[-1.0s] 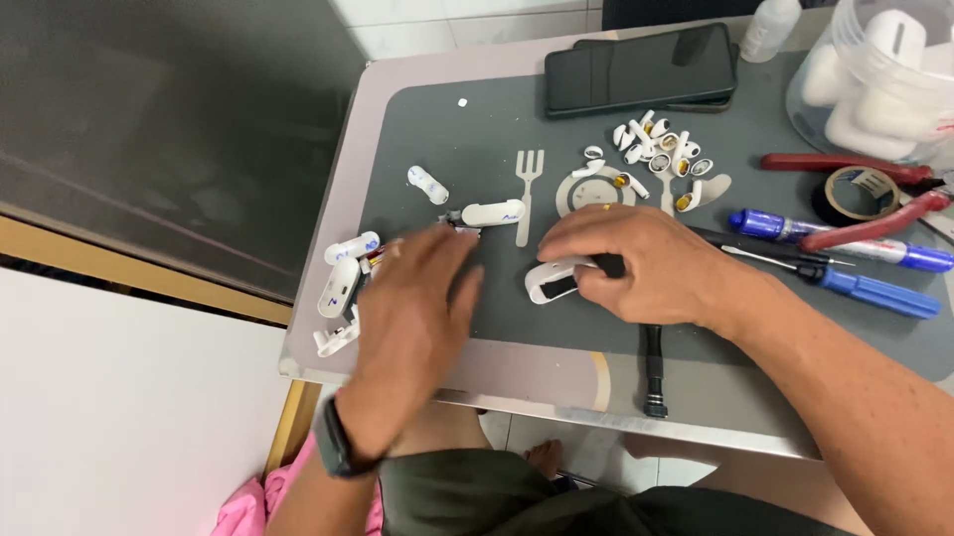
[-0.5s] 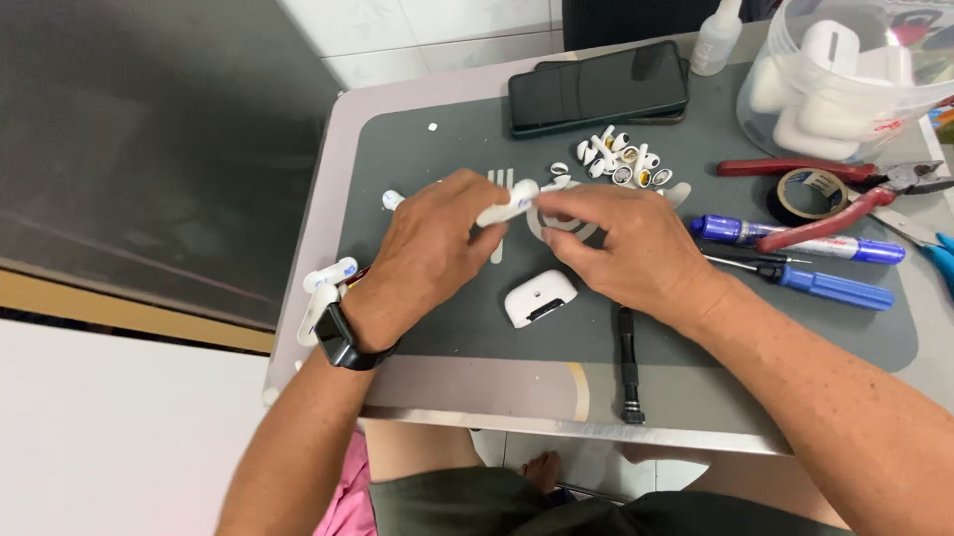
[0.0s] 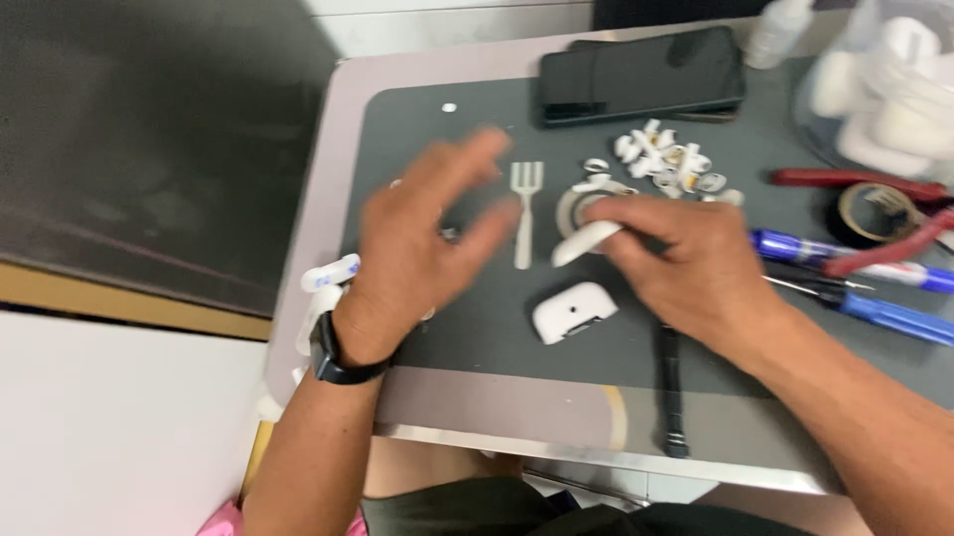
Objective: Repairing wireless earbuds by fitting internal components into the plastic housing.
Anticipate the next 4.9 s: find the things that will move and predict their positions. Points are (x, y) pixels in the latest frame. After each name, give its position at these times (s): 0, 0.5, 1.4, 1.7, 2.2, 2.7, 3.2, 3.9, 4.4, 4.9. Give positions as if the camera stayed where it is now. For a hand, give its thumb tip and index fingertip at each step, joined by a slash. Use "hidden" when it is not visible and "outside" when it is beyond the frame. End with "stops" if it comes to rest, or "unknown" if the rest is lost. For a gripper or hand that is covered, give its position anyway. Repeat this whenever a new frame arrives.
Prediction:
white earbud charging case shell: (574, 313) (574, 313) (574, 313) (574, 313) (582, 320) (560, 305) (539, 309) stops
white oval case lid with blue writing: (586, 241) (602, 244) (594, 245) (591, 249) (580, 251) (562, 247) stops
small white lid insert with blue writing: (428, 198) (434, 196) (483, 213) (499, 222) (524, 237) stops
silver metal hinge piece: (464, 268) (464, 268) (464, 268) (464, 268) (464, 268) (464, 268) (464, 268) (464, 268) (496, 329) (517, 359)
left hand: (515, 215)/(501, 137) (446, 219)/(438, 177) (466, 230)/(490, 170) (491, 247)/(523, 194) (578, 354)/(592, 290) (547, 315)/(541, 288) (531, 349)/(512, 294) (438, 306)/(438, 253) (486, 344)/(482, 317) (502, 355)/(504, 344)
right hand: (604, 243)/(586, 213) (624, 224)/(605, 204) (617, 226)/(615, 198) (618, 247)/(602, 211) (631, 244)/(595, 226) (588, 328)/(548, 286) (569, 329)/(542, 286) (575, 283)/(601, 282) (582, 270)/(584, 269) (543, 351)/(531, 349)

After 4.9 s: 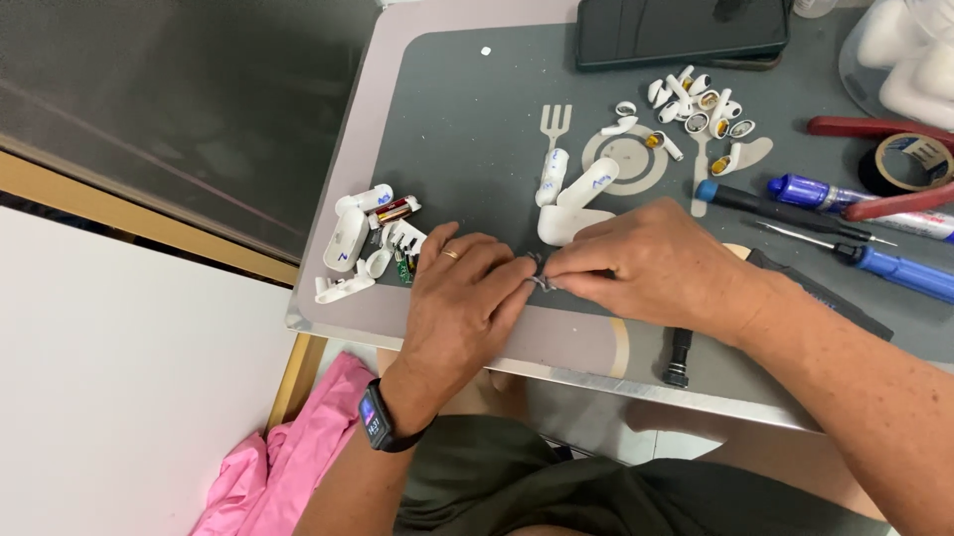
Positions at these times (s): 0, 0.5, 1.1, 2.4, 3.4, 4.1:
silver metal hinge piece: (541, 280) (547, 269) (546, 266) (607, 262) (607, 262) hidden
small dark gray metal hinge piece: hidden hidden hidden (527, 271) (530, 305) (540, 294)
left hand: (526, 281)/(529, 268) (535, 279)/(529, 272) (535, 284)/(536, 275) (522, 289)/(520, 261) (547, 326)/(531, 276) (530, 320)/(527, 269)
right hand: (566, 275)/(555, 272) (575, 296)/(553, 262) (573, 265)/(577, 300) (617, 240)/(618, 230) (599, 216)/(603, 206) (571, 307)/(542, 265)

